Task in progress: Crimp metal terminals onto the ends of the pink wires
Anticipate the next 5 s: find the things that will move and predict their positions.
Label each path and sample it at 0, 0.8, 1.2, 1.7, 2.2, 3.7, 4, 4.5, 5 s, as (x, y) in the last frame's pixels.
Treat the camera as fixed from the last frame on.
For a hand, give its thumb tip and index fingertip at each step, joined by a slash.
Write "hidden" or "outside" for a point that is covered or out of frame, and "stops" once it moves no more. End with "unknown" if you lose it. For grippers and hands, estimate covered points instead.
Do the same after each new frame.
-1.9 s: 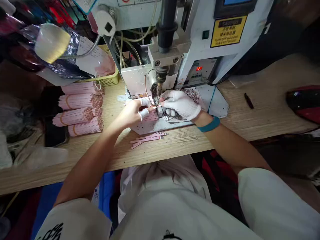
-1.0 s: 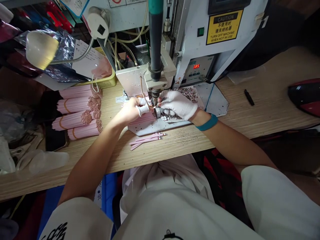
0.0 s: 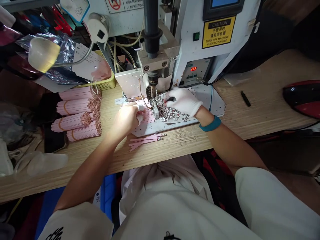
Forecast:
left hand: (140, 117)/(143, 114) (149, 118)/(147, 121) (147, 118)/(147, 121) (151, 111)/(148, 115) (151, 111)/(148, 114) (151, 114)/(149, 116) unknown
right hand: (166, 103)/(165, 103) (164, 102)/(163, 100) (162, 103)/(162, 100) (156, 107)/(156, 104) (155, 108)/(156, 104) unknown

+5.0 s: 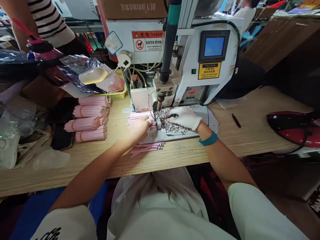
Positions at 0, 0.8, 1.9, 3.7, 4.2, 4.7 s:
right hand: (169, 119)/(167, 117) (163, 117)/(164, 116) (160, 119)/(161, 115) unknown

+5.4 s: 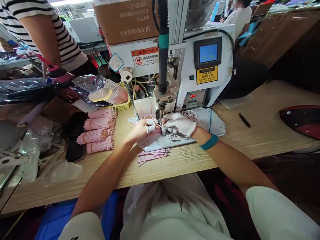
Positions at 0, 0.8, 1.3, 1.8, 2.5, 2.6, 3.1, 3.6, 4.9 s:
pink wire: (155, 126) (155, 126) (157, 126) (149, 126) (156, 133) (156, 133) (158, 149) hidden hidden
left hand: (161, 129)/(153, 132) (158, 128)/(153, 131) (156, 129)/(152, 131) (154, 130)/(152, 133) (162, 135)/(156, 138) (162, 135)/(156, 138) (154, 153)/(156, 151) (154, 135)/(154, 136) (159, 129)/(155, 133)
right hand: (164, 126)/(164, 123) (164, 125)/(164, 122) (164, 125)/(165, 121) (171, 118)/(171, 116) (164, 131)/(168, 135) (164, 131)/(169, 135) (178, 135)/(179, 138) (172, 128)/(172, 129) (163, 125)/(164, 123)

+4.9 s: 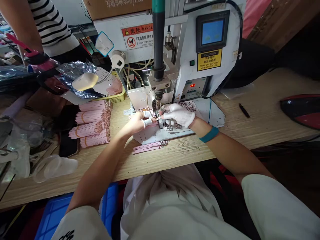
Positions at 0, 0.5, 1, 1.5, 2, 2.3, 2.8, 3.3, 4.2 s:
pink wire: (151, 119) (152, 118) (152, 117) (154, 135) hidden hidden hidden hidden hidden
right hand: (160, 117)/(161, 114) (161, 118)/(161, 114) (161, 118)/(162, 114) (172, 112)/(170, 112) (170, 114)/(170, 114) (171, 115)/(167, 115) (168, 116)/(167, 115) (174, 119)/(171, 120) (170, 116)/(169, 117)

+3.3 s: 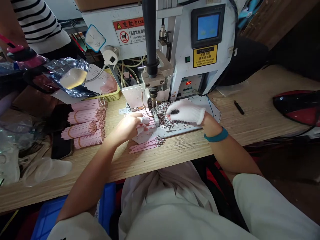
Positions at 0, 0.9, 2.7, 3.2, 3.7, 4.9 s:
left hand: (144, 126)/(145, 127) (142, 125)/(147, 126) (152, 119)/(148, 122) (152, 122)/(149, 125) (144, 123)/(146, 124) (154, 119)/(152, 122)
right hand: (170, 117)/(167, 118) (166, 114)/(165, 115) (157, 115)/(158, 112) (162, 109)/(162, 106) (163, 112)/(161, 112) (157, 115)/(156, 112)

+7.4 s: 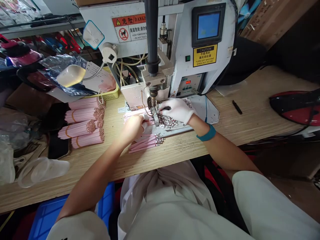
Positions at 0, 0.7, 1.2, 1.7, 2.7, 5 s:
pink wire: hidden (146, 116) (147, 117) (148, 117) (145, 142) (145, 142)
left hand: (146, 123)/(146, 125) (149, 117)/(149, 118) (153, 118)/(149, 121) (152, 118)/(147, 121) (147, 126)/(146, 124) (150, 118)/(146, 120)
right hand: (163, 110)/(160, 110) (159, 113)/(156, 111) (156, 114)/(156, 111) (157, 115)/(157, 111) (166, 112)/(165, 111) (157, 115)/(157, 110)

